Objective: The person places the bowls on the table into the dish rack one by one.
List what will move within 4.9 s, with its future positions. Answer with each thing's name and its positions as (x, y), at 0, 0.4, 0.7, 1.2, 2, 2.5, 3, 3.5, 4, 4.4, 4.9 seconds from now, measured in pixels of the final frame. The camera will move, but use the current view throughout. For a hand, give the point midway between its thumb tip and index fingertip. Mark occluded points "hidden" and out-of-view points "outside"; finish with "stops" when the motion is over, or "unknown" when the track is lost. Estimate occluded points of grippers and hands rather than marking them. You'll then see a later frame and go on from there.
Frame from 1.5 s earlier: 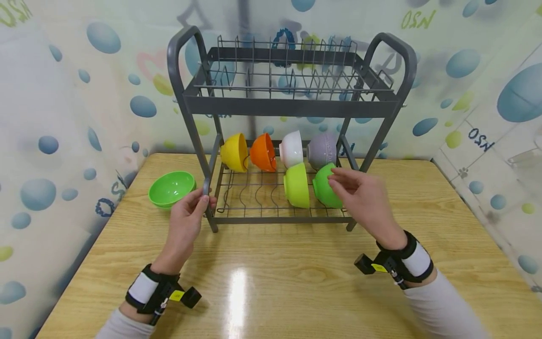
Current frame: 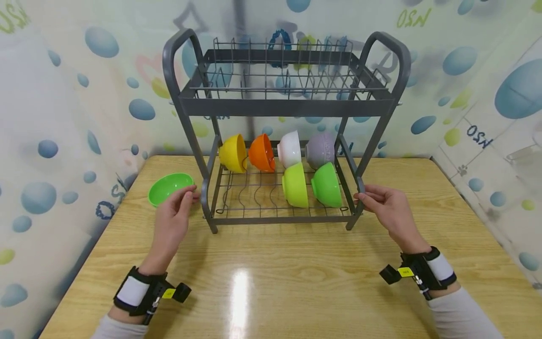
green plastic bowl: (170, 187) (170, 187) (170, 187) (173, 188) (171, 189) (164, 188) (157, 176) (200, 195) (243, 215) (263, 223) (283, 237)
left hand: (189, 189) (172, 188) (173, 192) (174, 201) (169, 206) (163, 197) (150, 191) (186, 214) (232, 234) (249, 244) (270, 256)
right hand: (355, 190) (354, 191) (355, 191) (355, 191) (355, 192) (354, 192) (354, 192) (354, 192) (358, 194) (343, 199) (298, 246)

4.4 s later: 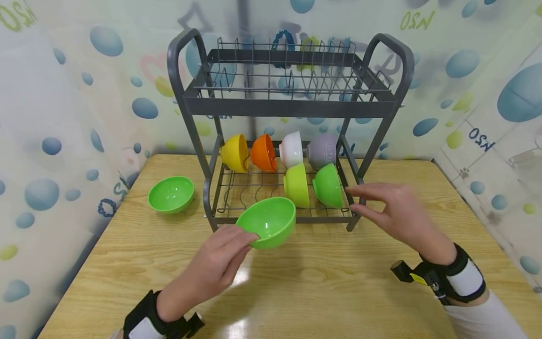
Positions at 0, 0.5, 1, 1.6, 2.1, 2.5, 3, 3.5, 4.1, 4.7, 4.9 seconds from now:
green plastic bowl: (268, 222) (285, 238) (283, 238) (275, 216) (268, 177) (266, 161) (263, 173) (262, 183) stops
left hand: (251, 243) (272, 256) (269, 256) (204, 201) (198, 191) (204, 194) stops
right hand: (345, 200) (299, 246) (298, 250) (294, 229) (285, 190) (276, 168) (271, 173) (268, 180) (264, 181) (258, 182) (256, 183)

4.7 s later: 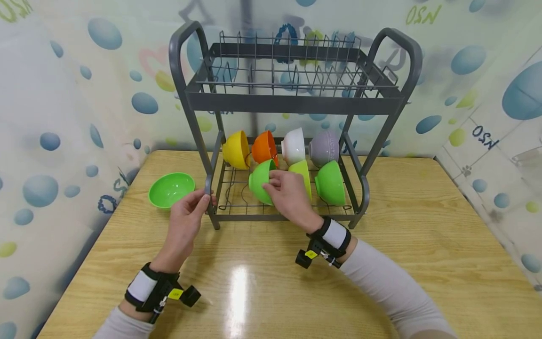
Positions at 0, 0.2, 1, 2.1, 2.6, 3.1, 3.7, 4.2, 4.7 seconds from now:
green plastic bowl: (171, 190) (171, 190) (171, 190) (171, 190) (171, 190) (171, 190) (174, 188) (171, 188) (161, 177)
left hand: (206, 193) (206, 193) (205, 194) (205, 194) (202, 193) (175, 191) (174, 205) (172, 206) (159, 193)
right hand: (260, 179) (258, 180) (257, 185) (368, 184) (363, 189) (361, 193) stops

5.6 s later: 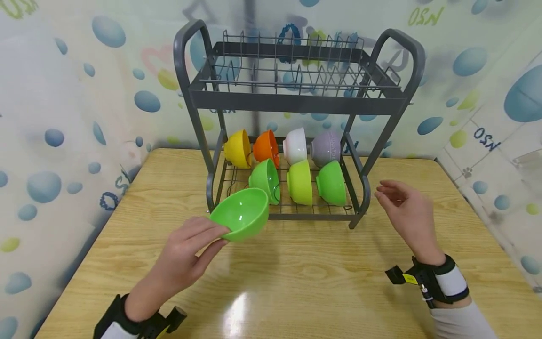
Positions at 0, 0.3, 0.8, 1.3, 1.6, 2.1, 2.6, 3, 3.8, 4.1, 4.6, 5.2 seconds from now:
green plastic bowl: (241, 214) (268, 228) (281, 238) (275, 240) (270, 237) (261, 221) (246, 183) (244, 161) (235, 172) (234, 179) stops
left hand: (223, 237) (250, 250) (263, 257) (255, 255) (250, 246) (197, 193) (206, 189) (207, 194) stops
right hand: (371, 188) (347, 193) (302, 239) (295, 244) (291, 242) (283, 228) (268, 191) (259, 171) (244, 173) (241, 177) (237, 181) (232, 179)

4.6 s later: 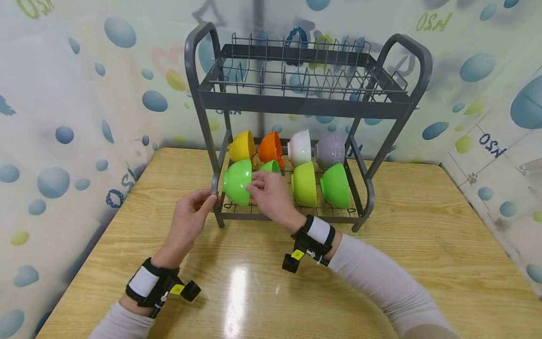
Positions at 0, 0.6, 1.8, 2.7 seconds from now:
right hand: (242, 181) (237, 179) (228, 185) (227, 186)

